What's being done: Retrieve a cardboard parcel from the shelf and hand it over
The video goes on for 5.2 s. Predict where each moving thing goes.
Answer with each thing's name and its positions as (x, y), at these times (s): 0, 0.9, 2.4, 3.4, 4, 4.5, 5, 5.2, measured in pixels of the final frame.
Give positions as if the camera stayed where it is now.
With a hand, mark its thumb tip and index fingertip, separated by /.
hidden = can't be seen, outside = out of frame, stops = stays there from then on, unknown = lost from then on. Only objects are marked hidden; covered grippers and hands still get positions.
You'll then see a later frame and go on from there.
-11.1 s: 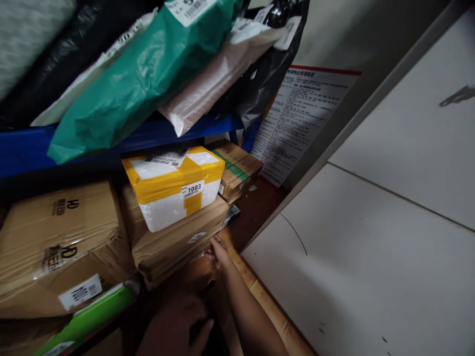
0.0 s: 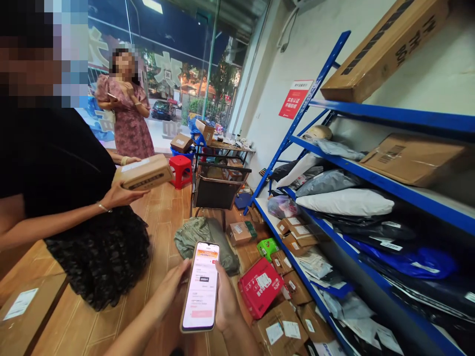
smartphone: (201, 287) (198, 292) (191, 299) (194, 294) (194, 292) (194, 282) (192, 286) (193, 287)
left hand: (193, 260)/(205, 265) (186, 288)/(191, 275) (179, 334)/(176, 277) (180, 332)/(178, 273) (175, 321)/(177, 270) (180, 313)/(176, 264) (176, 319)/(172, 266) (178, 323)/(175, 266)
right hand: (216, 260)/(204, 261) (211, 265)/(202, 268) (200, 300)/(193, 283) (207, 278)/(198, 277) unknown

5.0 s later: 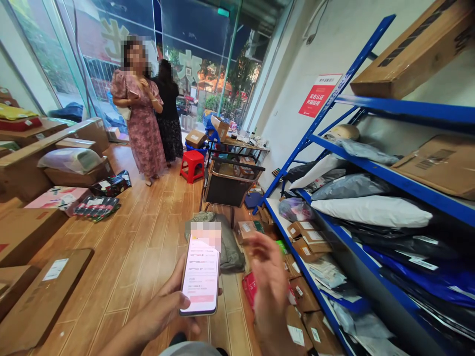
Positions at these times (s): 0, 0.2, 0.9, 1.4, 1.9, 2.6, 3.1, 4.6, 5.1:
smartphone: (201, 273) (203, 274) (202, 281) (203, 285) (203, 286) (204, 285) (204, 286) (206, 280) (205, 279)
left hand: (186, 300)/(183, 252) (187, 304)/(186, 252) (188, 310)/(186, 258) (188, 317)/(184, 261) (188, 320)/(183, 260) (191, 314)/(190, 258) (195, 315)/(192, 256) (193, 308)/(191, 255) (192, 308)/(188, 255)
right hand: (247, 258)/(244, 238) (219, 264)/(212, 263) (214, 271)/(208, 278) (214, 272)/(205, 272) (215, 273)/(205, 274) (226, 273)/(212, 267) (224, 272)/(214, 267) (217, 250)/(213, 242) (210, 238)/(215, 230)

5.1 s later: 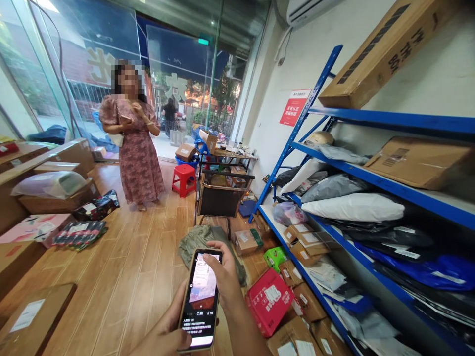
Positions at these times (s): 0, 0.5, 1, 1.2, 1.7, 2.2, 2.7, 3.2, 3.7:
left hand: (189, 333)/(183, 275) (189, 328)/(183, 275) (188, 332)/(188, 273) (187, 333)/(185, 274) (192, 326)/(190, 266) (187, 333)/(185, 271) stops
right hand: (204, 254)/(209, 245) (202, 254)/(208, 245) (196, 256)/(207, 244) (195, 257)/(207, 245) (206, 248)/(209, 244) (212, 246)/(209, 245) (204, 269)/(208, 252) (210, 266)/(205, 260) (216, 270)/(205, 269)

